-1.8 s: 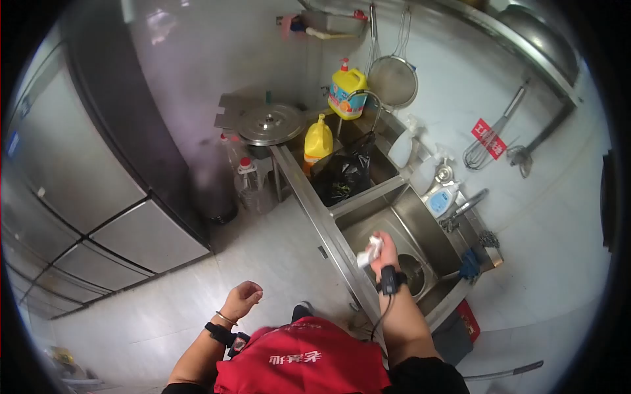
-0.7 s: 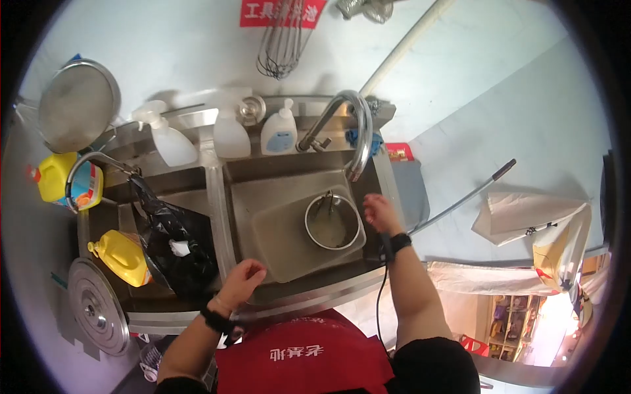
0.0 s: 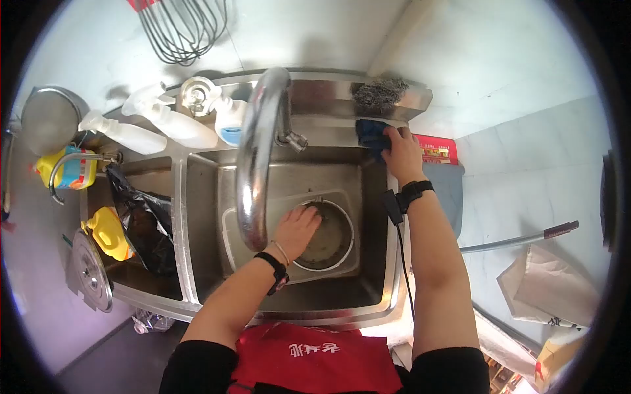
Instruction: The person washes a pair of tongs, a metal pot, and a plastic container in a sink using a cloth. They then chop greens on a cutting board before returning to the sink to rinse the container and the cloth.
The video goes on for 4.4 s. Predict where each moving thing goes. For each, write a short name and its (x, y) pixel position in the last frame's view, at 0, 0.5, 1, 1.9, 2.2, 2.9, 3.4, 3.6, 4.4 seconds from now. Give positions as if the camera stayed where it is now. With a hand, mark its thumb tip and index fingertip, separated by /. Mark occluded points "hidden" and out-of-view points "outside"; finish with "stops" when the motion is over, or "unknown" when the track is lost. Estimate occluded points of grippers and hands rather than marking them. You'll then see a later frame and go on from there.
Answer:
blue cloth: (374, 135) (364, 222) (340, 261) (261, 254) (267, 261) (245, 251) (267, 254) (250, 257) (264, 256)
metal tongs: (306, 213) (310, 210) (275, 247) (213, 251) (218, 250) (221, 255) (220, 255) (224, 257) (215, 262)
left hand: (311, 229)/(318, 218) (310, 229)/(310, 225) (267, 250)/(267, 243) (215, 267)/(219, 270) (218, 266)/(222, 270) (216, 269)/(221, 279) (215, 270)/(218, 279) (221, 271)/(220, 275) (217, 279)/(214, 279)
right hand: (387, 151)/(387, 132) (378, 225)/(379, 215) (352, 270)/(353, 260) (261, 260)/(258, 251) (266, 259)/(258, 249) (241, 263)/(235, 256) (261, 259)/(260, 249) (242, 275)/(237, 259) (264, 266)/(260, 255)

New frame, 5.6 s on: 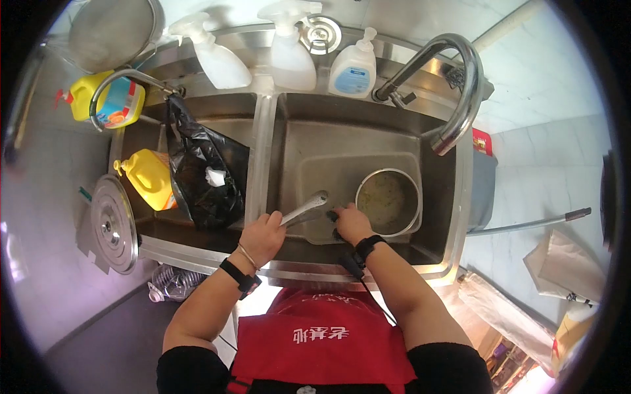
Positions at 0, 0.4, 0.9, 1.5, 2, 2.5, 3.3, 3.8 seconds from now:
blue cloth: (333, 221) (320, 203) (338, 215) (427, 170) (419, 148) (420, 153) (419, 149) (398, 138)
metal tongs: (301, 210) (301, 216) (294, 206) (353, 179) (379, 167) (393, 165) (401, 144) (366, 156)
left hand: (282, 233)/(280, 229) (289, 232)/(286, 232) (278, 229)/(275, 225) (335, 195)/(337, 209) (361, 179)/(364, 195) (382, 182)/(384, 199) (384, 168)/(387, 186) (350, 182)/(353, 197)
right hand: (341, 222)/(336, 213) (328, 223)/(316, 206) (346, 216)/(339, 202) (434, 160)/(430, 144) (418, 122)/(408, 98) (417, 127)/(407, 102) (405, 113)/(403, 102) (401, 123)/(409, 110)

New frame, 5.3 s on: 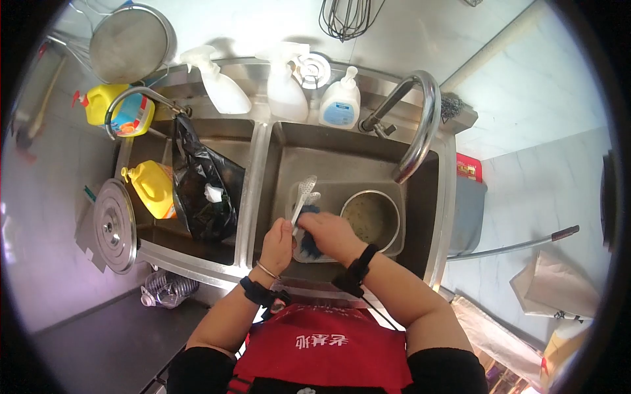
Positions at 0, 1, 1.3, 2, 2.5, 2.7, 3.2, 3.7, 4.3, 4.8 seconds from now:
blue cloth: (310, 234) (307, 236) (321, 223) (320, 243) (315, 251) (314, 251) (310, 253) (358, 257) (417, 259) (405, 254)
metal tongs: (300, 204) (295, 212) (282, 224) (271, 230) (231, 250) (245, 249) (250, 246) (236, 251) stops
metal pot: (371, 221) (371, 221) (371, 221) (371, 221) (371, 221) (371, 221) (371, 221) (371, 221) (371, 223) (350, 216)
left hand: (288, 221)/(289, 236) (279, 229)/(281, 241) (259, 239)/(263, 253) (243, 245)/(245, 260) (211, 278)/(205, 280) (224, 275)/(217, 275) (247, 270)/(229, 249) (288, 246)/(280, 228) (356, 215)/(349, 214) (349, 222)/(345, 221)
right hand: (312, 230)/(303, 225) (312, 224)/(305, 220) (329, 217)/(321, 211) (323, 260)/(314, 253) (323, 267)/(316, 258) (321, 266)/(312, 257) (324, 263)/(314, 254) (387, 264)/(375, 255) (437, 268)/(433, 260) (416, 254)/(412, 249)

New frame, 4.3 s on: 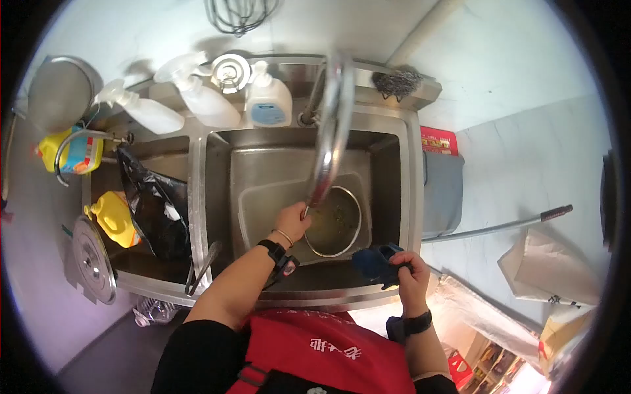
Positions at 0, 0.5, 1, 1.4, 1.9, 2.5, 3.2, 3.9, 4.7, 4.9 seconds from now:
blue cloth: (378, 264) (364, 258) (350, 251) (342, 225) (317, 225) (309, 217) (267, 226) (275, 215) (264, 240) (259, 202)
metal pot: (330, 222) (298, 222) (270, 196) (251, 195) (259, 211) (286, 219) (282, 225) (282, 223) (276, 221) (276, 221)
left hand: (310, 217)/(303, 216) (296, 231)/(291, 231) (255, 239)/(252, 246) (234, 244)/(231, 252) (222, 222)/(214, 230) (259, 226)/(249, 232) (244, 237)/(237, 241) (245, 233)/(238, 238) (239, 222)/(229, 235) (238, 224)/(231, 236)
right hand: (402, 271)/(396, 264) (377, 257)/(372, 251) (358, 250)/(356, 243) (346, 232)/(347, 229) (326, 238)/(316, 224) (307, 221)/(310, 202) (274, 242)/(273, 239) (287, 228)/(281, 221) (273, 238)/(268, 234) (270, 208)/(262, 192)

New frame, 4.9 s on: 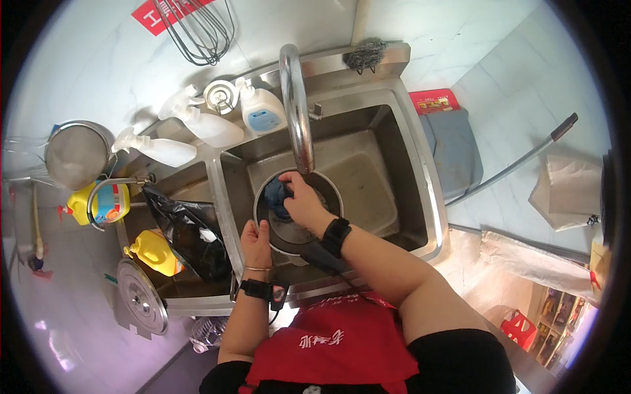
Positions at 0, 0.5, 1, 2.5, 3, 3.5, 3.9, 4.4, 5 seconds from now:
blue cloth: (277, 197) (294, 244) (272, 245) (298, 241) (305, 231) (296, 238) (270, 232) (309, 222) (336, 201)
metal pot: (298, 212) (301, 218) (292, 214) (302, 219) (297, 217) (296, 221) (294, 209) (290, 214) (260, 188)
left hand: (263, 222)/(260, 235) (261, 227)/(261, 236) (250, 223)/(251, 235) (265, 232)/(261, 248) (263, 230)/(258, 246) (258, 230)/(254, 247) (257, 227)/(255, 243) (265, 229)/(258, 239) (251, 232)/(247, 243)
right hand: (288, 200)/(277, 188) (301, 237)/(291, 241) (276, 237)/(266, 234) (309, 252)/(303, 249) (314, 242)/(310, 240) (313, 253)/(308, 251) (279, 242)/(269, 234) (329, 242)/(326, 240) (330, 206)/(333, 187)

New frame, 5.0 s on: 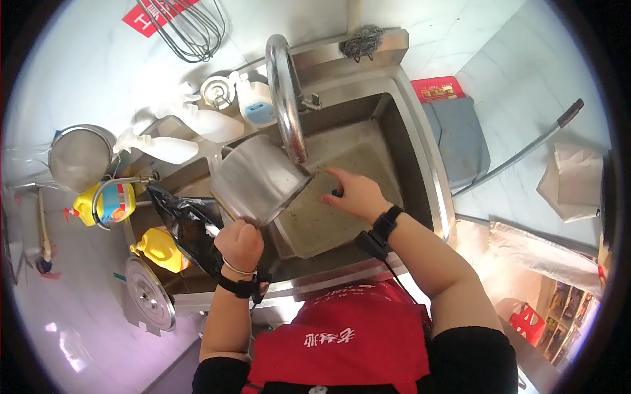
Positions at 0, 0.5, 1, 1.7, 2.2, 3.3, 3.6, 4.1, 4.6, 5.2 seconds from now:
blue cloth: (337, 192) (339, 187) (341, 183) (340, 149) (318, 192) (325, 182) (329, 186) (301, 220) (302, 222) (330, 200)
metal pot: (258, 181) (283, 197) (277, 195) (303, 195) (325, 196) (330, 204) (326, 205) (304, 193) (304, 189) (322, 204)
left hand: (250, 225)/(246, 236) (267, 234)/(249, 223) (267, 235)/(240, 213) (304, 229)/(307, 220) (326, 227)/(334, 220) (317, 235)/(313, 220) (313, 235)/(292, 221) (294, 229)/(270, 212) (294, 224)/(268, 209) (308, 232)/(290, 213)
right hand: (331, 197)/(334, 178) (333, 187)/(321, 171) (332, 167)/(331, 141) (337, 132)/(326, 119) (327, 179)/(318, 174) (332, 196)/(331, 189) (329, 198)/(328, 191) (317, 235)/(305, 227) (314, 238)/(304, 227) (337, 216)/(339, 214)

